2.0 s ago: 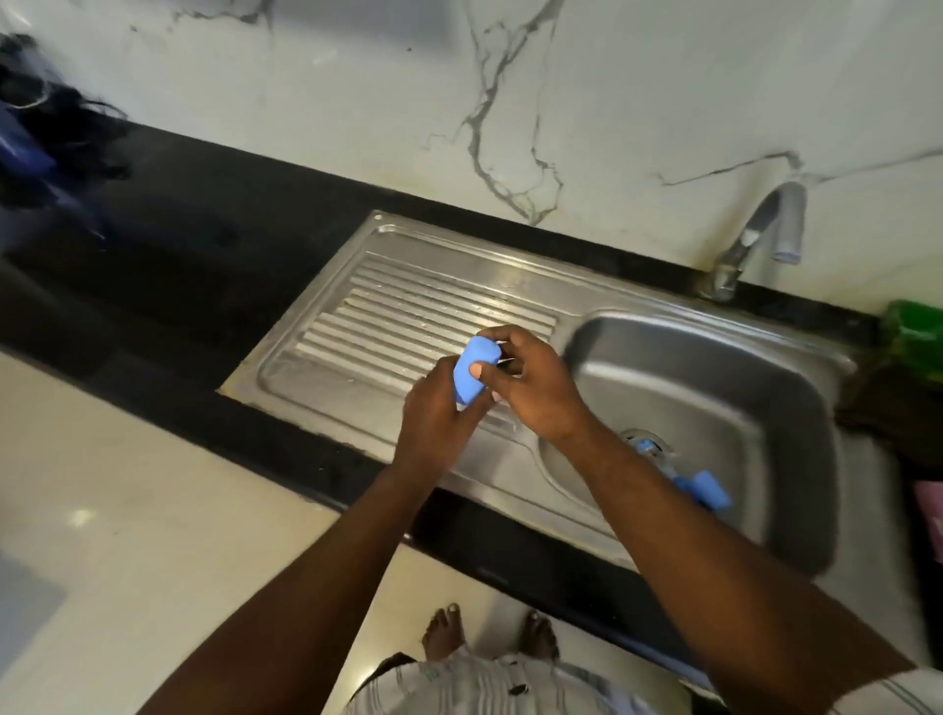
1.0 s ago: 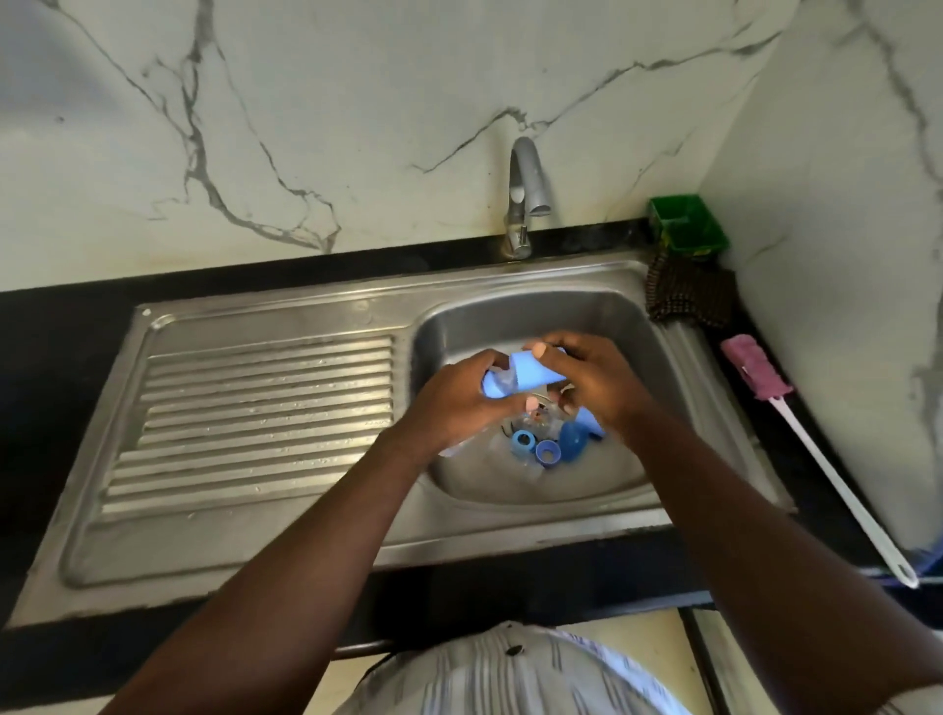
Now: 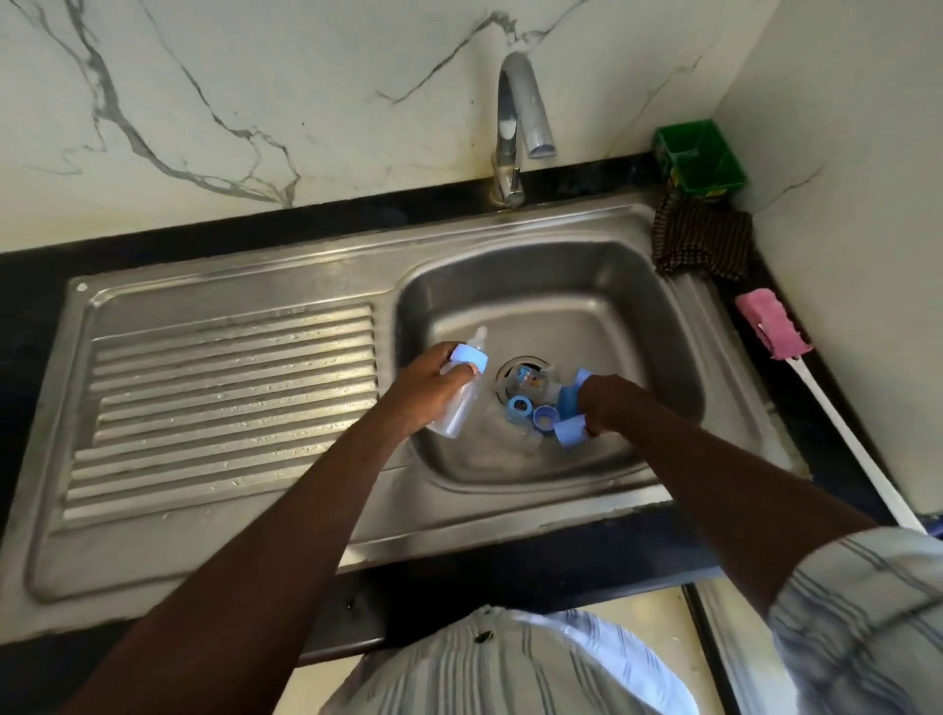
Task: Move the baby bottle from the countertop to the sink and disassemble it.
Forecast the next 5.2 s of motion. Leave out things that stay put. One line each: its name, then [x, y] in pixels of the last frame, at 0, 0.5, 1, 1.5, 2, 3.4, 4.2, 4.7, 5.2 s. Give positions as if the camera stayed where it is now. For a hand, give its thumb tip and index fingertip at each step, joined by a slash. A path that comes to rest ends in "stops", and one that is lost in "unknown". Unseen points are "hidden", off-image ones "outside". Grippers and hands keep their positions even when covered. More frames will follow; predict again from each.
clear baby bottle body: [454, 404] [464, 391] [472, 398] [520, 389] [493, 372] [468, 421] [462, 436] stops
light blue bottle cap: [573, 431] [616, 399] [617, 366] [628, 391] [628, 391] hidden hidden hidden hidden
light blue bottle collar ring: [469, 357] [471, 351] [487, 361] [553, 389] [532, 351] [599, 353] [537, 324] [556, 314] [585, 317]
clear bottle nipple: [479, 336] [478, 329] [499, 341] hidden hidden hidden hidden [557, 317] [561, 316]
left hand: [478, 368]/[475, 358] [500, 397]/[473, 372] [494, 397]/[480, 381] [537, 425]/[521, 360] [526, 397]/[518, 380] [485, 379]/[465, 383] [537, 320]/[546, 329] [543, 300]/[553, 308] [580, 333]/[578, 322]
right hand: [582, 438]/[589, 401] [628, 387]/[632, 370] [628, 374]/[632, 372] [526, 376]/[543, 394] [538, 379]/[544, 360] [584, 371]/[597, 345] [553, 350]/[535, 334] [567, 323]/[555, 308] [578, 329]/[575, 315]

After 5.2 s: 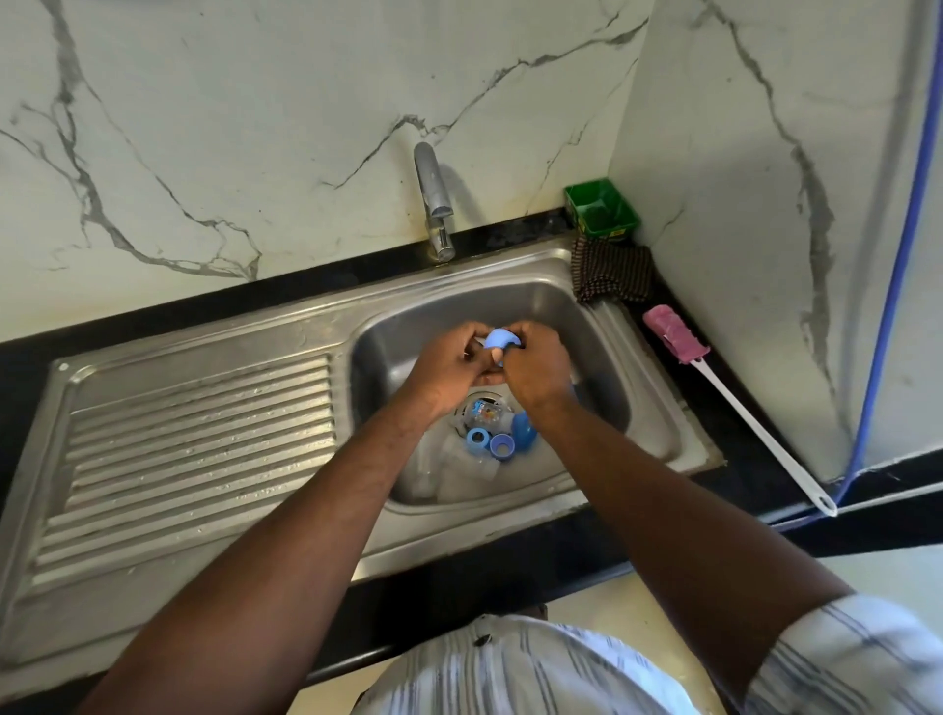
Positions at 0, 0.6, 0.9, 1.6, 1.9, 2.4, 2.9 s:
light blue bottle collar ring: [501, 341] [492, 352] [490, 354] [529, 370] [522, 379] hidden hidden
clear bottle nipple: [480, 342] [471, 348] [466, 364] [455, 401] hidden hidden hidden
left hand: [495, 353]/[495, 345] [473, 343]/[490, 352] [464, 356]/[474, 360] [455, 394]/[456, 402] [482, 377]/[481, 384] [454, 383]/[465, 379] [422, 381]/[431, 381]
right hand: [497, 352]/[495, 340] [491, 358]/[486, 339] [492, 367]/[493, 355] [531, 375]/[541, 383] [527, 383]/[529, 385] [533, 373]/[528, 374] [512, 373]/[509, 379]

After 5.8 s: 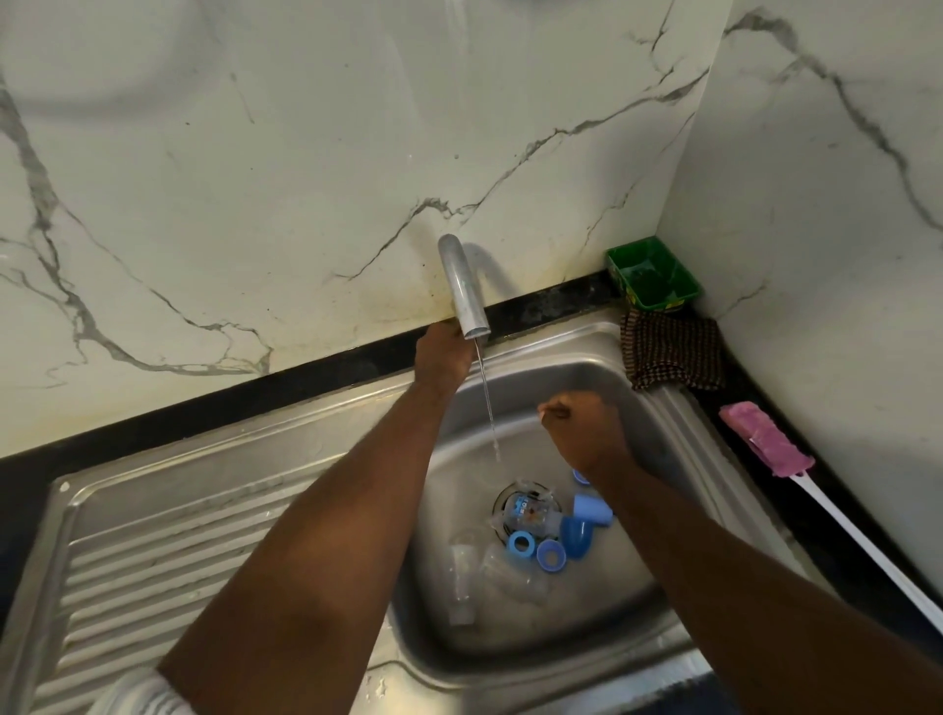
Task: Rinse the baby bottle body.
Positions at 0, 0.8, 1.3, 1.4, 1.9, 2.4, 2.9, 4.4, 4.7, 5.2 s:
clear baby bottle body: [464, 578] [464, 578] [464, 578] [464, 578] [454, 579] [510, 431] [501, 398] [494, 413] [494, 423] [489, 411]
left hand: [475, 328]/[469, 341] [446, 509]/[456, 509] [422, 493]/[437, 483] [420, 493]/[432, 483] [406, 485]/[416, 483] [467, 446]/[470, 449] [510, 395]/[497, 380] [492, 423]/[481, 416] [496, 451]/[476, 439] [436, 435]/[437, 430]
right hand: [548, 410]/[543, 419] [524, 547]/[526, 543] [436, 577]/[459, 548] [435, 578]/[455, 553] [433, 569]/[454, 533] [510, 454]/[535, 432] [515, 409]/[504, 395] [495, 400]/[486, 395] [486, 426]/[494, 402] [478, 418]/[481, 379]

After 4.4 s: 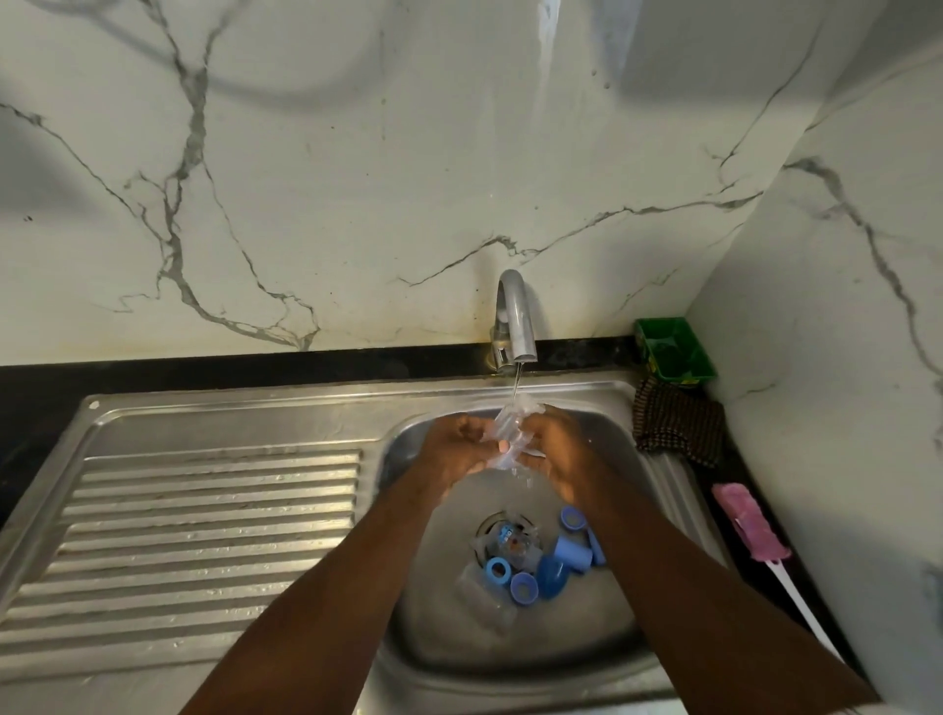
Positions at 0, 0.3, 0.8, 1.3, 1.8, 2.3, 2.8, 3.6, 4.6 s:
clear baby bottle body: [511, 435] [509, 445] [508, 432] [503, 402] [505, 400] [501, 411] [500, 433] [516, 426] [509, 435]
left hand: [510, 443]/[500, 435] [507, 469]/[491, 454] [454, 442]/[455, 437] [455, 425]/[460, 425] [459, 426]/[456, 421] [457, 427]/[467, 435] [482, 419]/[483, 421] [514, 426]/[512, 416] [472, 465]/[470, 451]
right hand: [517, 423]/[509, 417] [504, 444]/[513, 425] [499, 435]/[509, 401] [495, 417]/[512, 385] [501, 419]/[516, 384] [499, 423]/[517, 387] [502, 457]/[513, 417] [523, 442]/[513, 409] [505, 447]/[518, 411]

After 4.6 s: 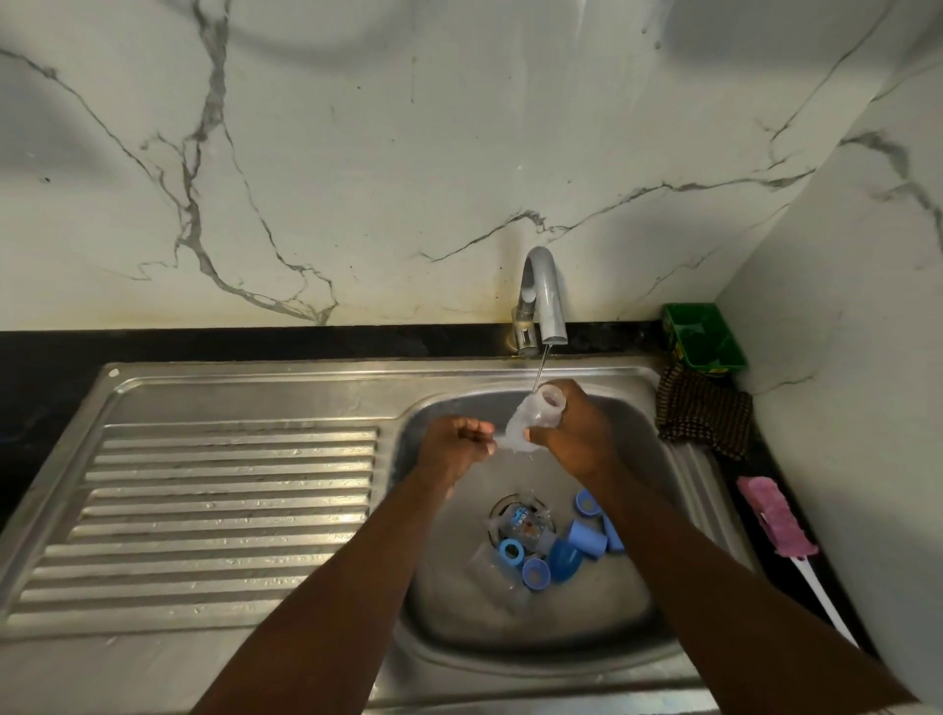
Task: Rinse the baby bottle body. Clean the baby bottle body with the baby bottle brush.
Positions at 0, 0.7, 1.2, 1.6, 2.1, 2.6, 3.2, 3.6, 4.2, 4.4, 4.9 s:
clear baby bottle body: [532, 419] [527, 392] [527, 392] [523, 408] [519, 439] [539, 507] [598, 542] [558, 525] [485, 497] [469, 506] [461, 507]
pink sponge bottle brush with white handle: [810, 578] [810, 578] [810, 578] [810, 578] [810, 578] [810, 578] [820, 590] [810, 578] [575, 535] [544, 538] [527, 539]
left hand: [491, 448]/[489, 434] [467, 438]/[469, 440] [470, 436]/[471, 439] [472, 420]/[478, 412] [513, 401]/[516, 417] [559, 481]/[553, 499] [611, 528]/[607, 536] [553, 494]/[566, 510] [478, 473]/[506, 484] [469, 486]/[495, 477] [464, 502]/[483, 485]
right hand: [526, 431]/[541, 395] [513, 410]/[535, 371] [515, 412]/[535, 372] [513, 427]/[527, 387] [534, 420]/[522, 429] [562, 473]/[548, 472] [840, 625]/[855, 613] [825, 605]/[836, 606] [587, 557]/[585, 564] [550, 559]/[559, 575] [531, 549]/[545, 571]

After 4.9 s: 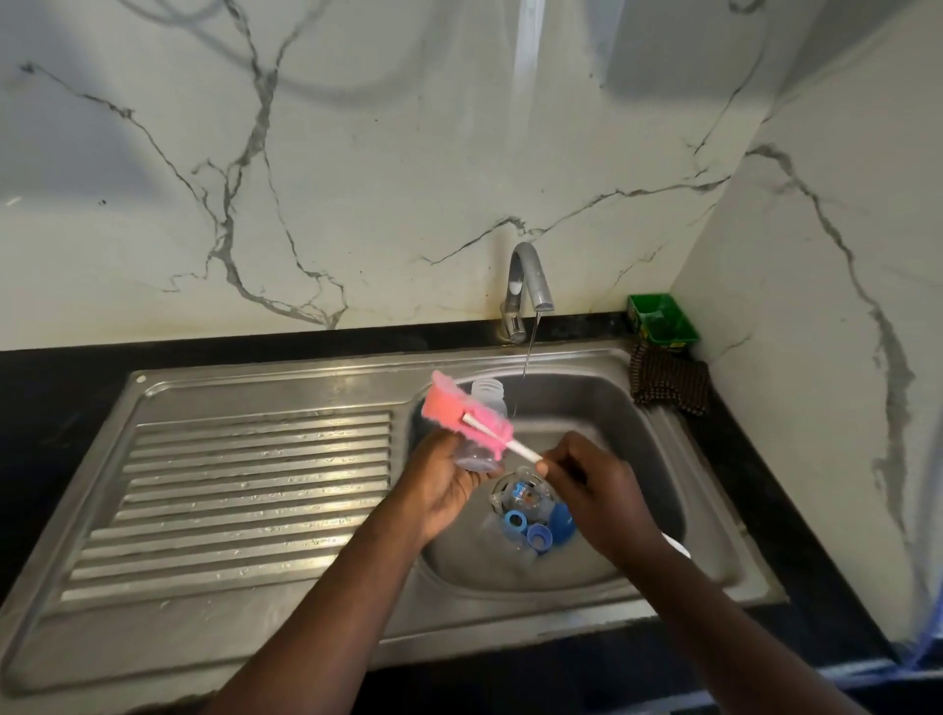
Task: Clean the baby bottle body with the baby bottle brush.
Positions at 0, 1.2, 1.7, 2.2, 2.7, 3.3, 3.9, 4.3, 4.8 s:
clear baby bottle body: [482, 435] [488, 424] [505, 433] [502, 425] [512, 441] [524, 436] [521, 447] [510, 439] [502, 434]
pink sponge bottle brush with white handle: [536, 460] [561, 454] [584, 459] [583, 467] [584, 477] [600, 476] [584, 489] [594, 482] [596, 471]
left hand: [485, 428]/[497, 418] [492, 400]/[510, 404] [494, 410]/[521, 420] [494, 403]/[525, 413] [498, 414]/[532, 422] [507, 411]/[545, 427] [514, 425]/[544, 436] [498, 412]/[536, 428] [532, 432]/[518, 442]
right hand: [541, 462]/[553, 474] [565, 469]/[572, 479] [582, 476]/[595, 487] [584, 482]/[596, 500] [584, 494]/[596, 507] [600, 490]/[610, 505] [587, 504]/[595, 513] [599, 499]/[606, 513] [600, 484]/[612, 496]

